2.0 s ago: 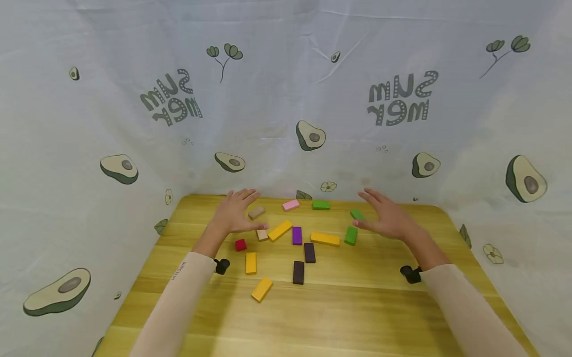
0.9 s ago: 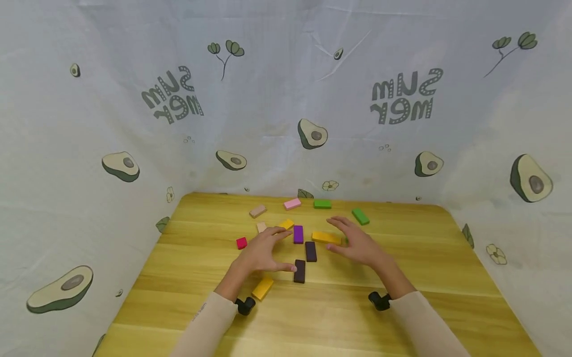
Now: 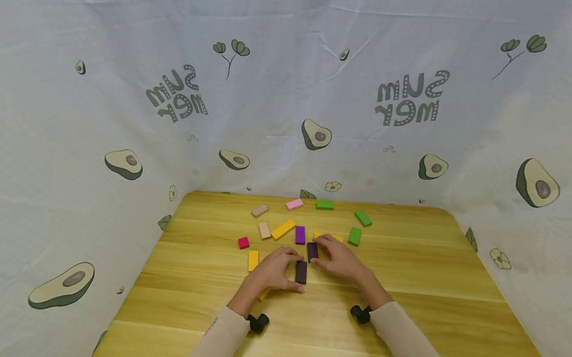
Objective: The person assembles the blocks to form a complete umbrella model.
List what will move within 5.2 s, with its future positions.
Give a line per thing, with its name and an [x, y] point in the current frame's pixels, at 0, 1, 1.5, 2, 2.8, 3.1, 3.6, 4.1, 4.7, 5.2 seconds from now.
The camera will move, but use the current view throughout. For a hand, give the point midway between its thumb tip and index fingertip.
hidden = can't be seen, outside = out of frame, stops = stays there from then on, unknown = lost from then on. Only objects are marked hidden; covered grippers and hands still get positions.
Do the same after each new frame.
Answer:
dark brown block: [301, 272] [306, 286] [305, 292] stops
dark brown block: [313, 252] [313, 252] [313, 252] [313, 252] [314, 253] [315, 255] [311, 261] [308, 270] stops
left hand: [316, 276] [321, 290] [320, 297] stops
right hand: [322, 252] [323, 253] [321, 254] [322, 254] [323, 255] [323, 256] [319, 264] [316, 273] stops

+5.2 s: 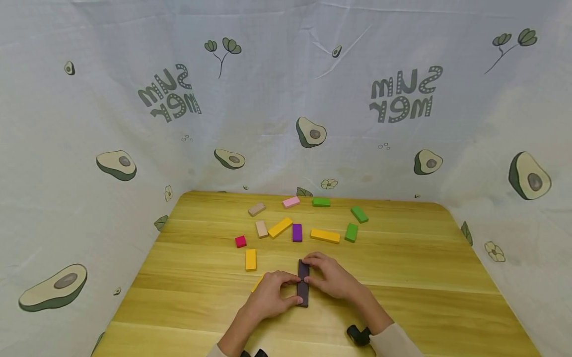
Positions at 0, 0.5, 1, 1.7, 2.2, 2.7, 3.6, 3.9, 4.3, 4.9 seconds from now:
purple block: [297, 232] [297, 232] [297, 232] [297, 232] [297, 232] [297, 232] [297, 232] [296, 234] [298, 237] [297, 245]
left hand: [313, 292] [313, 293] [313, 293] [313, 293] [313, 293] [309, 277] [308, 237] [309, 237] [309, 239] [308, 247]
right hand: [313, 273] [312, 277] [312, 278] [313, 284] stops

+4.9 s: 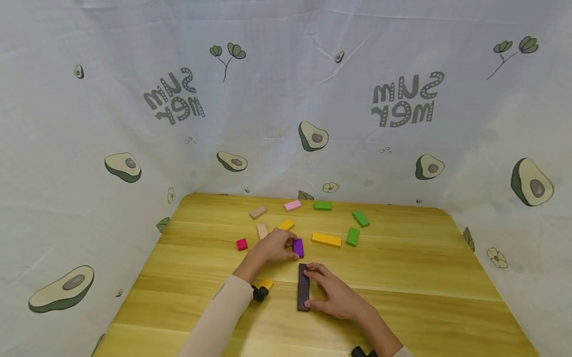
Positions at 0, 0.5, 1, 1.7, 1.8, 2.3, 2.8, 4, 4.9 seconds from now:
left hand: [309, 250] [313, 257] [314, 256] [315, 256] [315, 256] [315, 261] [317, 277] [316, 280] unknown

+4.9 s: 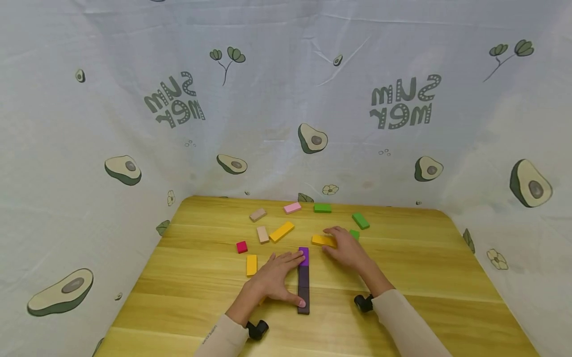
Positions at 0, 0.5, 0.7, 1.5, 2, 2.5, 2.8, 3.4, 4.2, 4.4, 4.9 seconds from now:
right hand: [334, 241] [334, 243] [333, 242] [324, 245] [324, 246] [324, 246] [325, 246] [324, 249] [315, 269] [315, 269] unknown

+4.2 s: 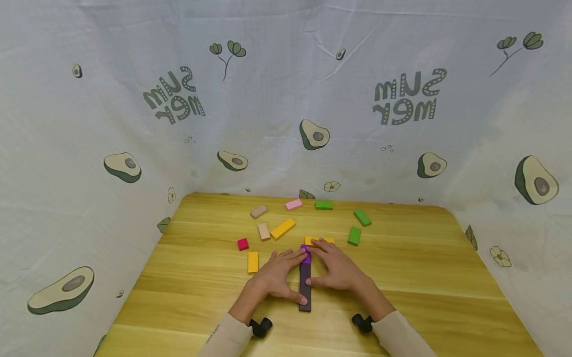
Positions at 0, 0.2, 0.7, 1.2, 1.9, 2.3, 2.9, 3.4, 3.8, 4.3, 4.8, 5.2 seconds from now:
long yellow block: [283, 228] [283, 228] [283, 228] [283, 228] [283, 228] [284, 228] [284, 229] [287, 236] [291, 240] stops

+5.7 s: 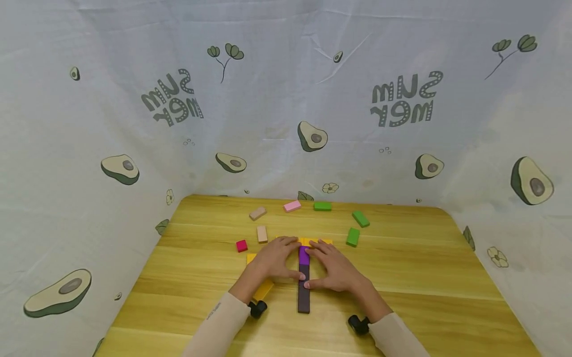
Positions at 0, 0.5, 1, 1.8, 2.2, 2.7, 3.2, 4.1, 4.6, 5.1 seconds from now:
green block: [353, 237] [353, 237] [353, 237] [353, 237] [353, 237] [353, 237] [352, 238] [340, 240] stops
left hand: [313, 262] [316, 273] stops

